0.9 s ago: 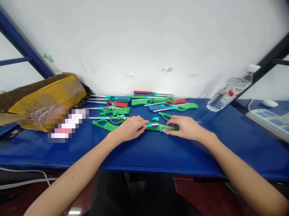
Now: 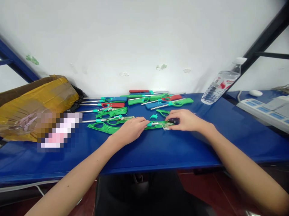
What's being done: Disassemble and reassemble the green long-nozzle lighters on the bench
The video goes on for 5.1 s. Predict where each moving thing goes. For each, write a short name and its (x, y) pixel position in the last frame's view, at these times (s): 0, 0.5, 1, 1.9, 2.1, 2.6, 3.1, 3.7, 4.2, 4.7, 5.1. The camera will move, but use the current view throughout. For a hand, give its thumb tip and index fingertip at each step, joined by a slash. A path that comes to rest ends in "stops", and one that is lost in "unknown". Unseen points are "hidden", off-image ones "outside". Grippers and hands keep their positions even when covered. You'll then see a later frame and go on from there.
small dark-handled screwdriver: (175, 121) (177, 121) (187, 114) (192, 113) (190, 113) (191, 112) (187, 114) (183, 112) (179, 113) stops
left hand: (146, 126)/(150, 125) (148, 130)/(152, 124) (145, 129)/(150, 123) (148, 129)/(152, 127) (148, 130)/(151, 127) (148, 130)/(151, 127) (149, 131)/(152, 127) (148, 130)/(151, 127) (148, 127)/(151, 122) (148, 128)/(152, 126) (147, 129)/(152, 126)
right hand: (168, 128)/(166, 124) (167, 131)/(166, 120) (176, 118)/(175, 114) (188, 118)/(187, 120) (185, 117)/(185, 119) (181, 118)/(182, 116) (181, 121)/(180, 116) (174, 116)/(172, 111) (173, 116)/(169, 114) (172, 114)/(168, 114) (172, 114)/(170, 111)

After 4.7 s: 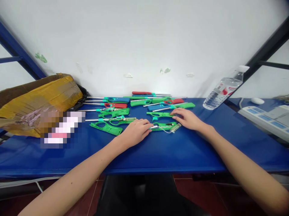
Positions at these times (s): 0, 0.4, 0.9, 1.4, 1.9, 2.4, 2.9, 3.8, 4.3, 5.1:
small dark-handled screwdriver: (180, 116) (182, 115) (182, 118) (183, 118) (149, 107) (145, 105) (155, 107) (156, 106) stops
opened green lighter with visible fuel tank: (113, 120) (113, 120) (113, 120) (113, 120) (113, 120) (113, 120) (113, 120) (120, 122) (119, 125) (122, 125)
left hand: (150, 129)/(153, 127) (148, 130)/(153, 127) (148, 131)/(151, 126) (149, 131)/(151, 127) (147, 131)/(150, 129) (150, 136)/(151, 127) (126, 113)/(126, 116) (128, 123)/(128, 119) (125, 116)/(127, 118) (128, 111)/(129, 112)
right hand: (174, 117)/(170, 116) (174, 116)/(171, 113) (177, 122)/(177, 124) (177, 121)/(175, 122) (145, 110)/(145, 112) (141, 108)/(141, 109) (151, 107)/(151, 108) (154, 105)/(153, 106) stops

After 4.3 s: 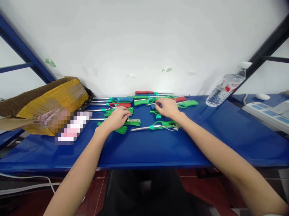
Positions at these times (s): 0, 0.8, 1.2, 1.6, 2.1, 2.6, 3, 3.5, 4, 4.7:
left hand: (129, 115)/(131, 117) (133, 110)/(133, 111) (133, 112)/(134, 114) (134, 113)/(131, 119) (137, 114)/(137, 113) (132, 108)/(132, 115) (135, 113)/(136, 114) (130, 112)/(131, 110) (129, 115)/(130, 111) (130, 115)/(131, 112)

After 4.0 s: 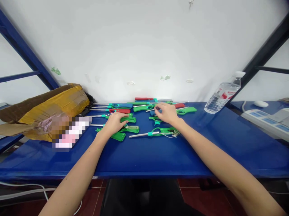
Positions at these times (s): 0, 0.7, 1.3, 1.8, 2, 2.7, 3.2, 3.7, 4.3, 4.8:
small dark-handled screwdriver: (159, 110) (159, 109) (159, 110) (158, 111) (159, 111) (159, 111) (162, 114) (167, 122) (162, 121) (166, 116)
left hand: (128, 121)/(130, 117) (130, 121)/(131, 118) (126, 120)/(128, 116) (128, 120)/(129, 117) (135, 127)/(133, 123) (136, 127)/(135, 121) (145, 137)/(147, 127) (150, 132)/(153, 127) (149, 120)/(151, 118) (153, 126)/(153, 116)
right hand: (156, 109)/(155, 110) (157, 109)/(156, 109) (156, 110)/(155, 111) (155, 110)/(154, 111) (156, 110)/(154, 110) (155, 110)/(154, 111) (157, 116)/(155, 117) (162, 124)/(158, 122) (158, 123)/(157, 122) (157, 117)/(158, 117)

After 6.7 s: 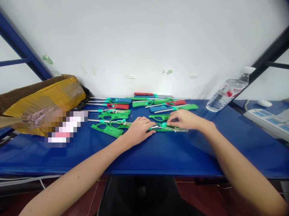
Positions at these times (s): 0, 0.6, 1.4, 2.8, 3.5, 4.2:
opened green lighter with exposed wires: (166, 128) (164, 127) (169, 128) (172, 124) (168, 121) (169, 122)
small dark-handled screwdriver: (175, 120) (178, 118) (176, 117) (180, 111) (182, 107) (183, 108)
small teal trigger piece: (164, 125) (168, 123) (167, 125) (168, 119) stops
left hand: (155, 131)/(156, 126) (147, 132)/(150, 121) (156, 133)/(156, 124) (160, 127)/(160, 124) (158, 123)/(157, 120) (169, 138)/(166, 122)
right hand: (169, 124)/(168, 126) (174, 122)/(172, 124) (172, 123)/(171, 125) (174, 116)/(173, 114) (173, 109)/(172, 107) (181, 112)/(175, 106)

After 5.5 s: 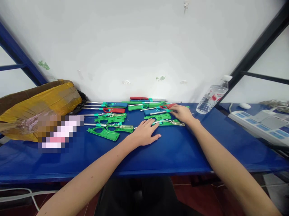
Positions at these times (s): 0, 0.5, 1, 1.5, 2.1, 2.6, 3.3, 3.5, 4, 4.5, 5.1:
small dark-handled screwdriver: hidden hidden hidden (177, 125) (167, 130) (181, 106) (187, 111) (188, 112) (172, 118) (168, 117) (173, 110)
assembled green long-nozzle lighter: (173, 110) (172, 102) (167, 118) (155, 135) (161, 130) (165, 131) (160, 127) (152, 123) (148, 125) (148, 126) (153, 126)
right hand: (171, 112)/(168, 109) (173, 105)/(166, 101) (169, 119)/(163, 120) (156, 139)/(154, 137) (160, 133)/(157, 130) (182, 96)/(176, 101) (199, 95)/(196, 99) (202, 96)/(200, 98) (181, 100)/(178, 104) (175, 98)/(172, 102) (173, 99)/(169, 107)

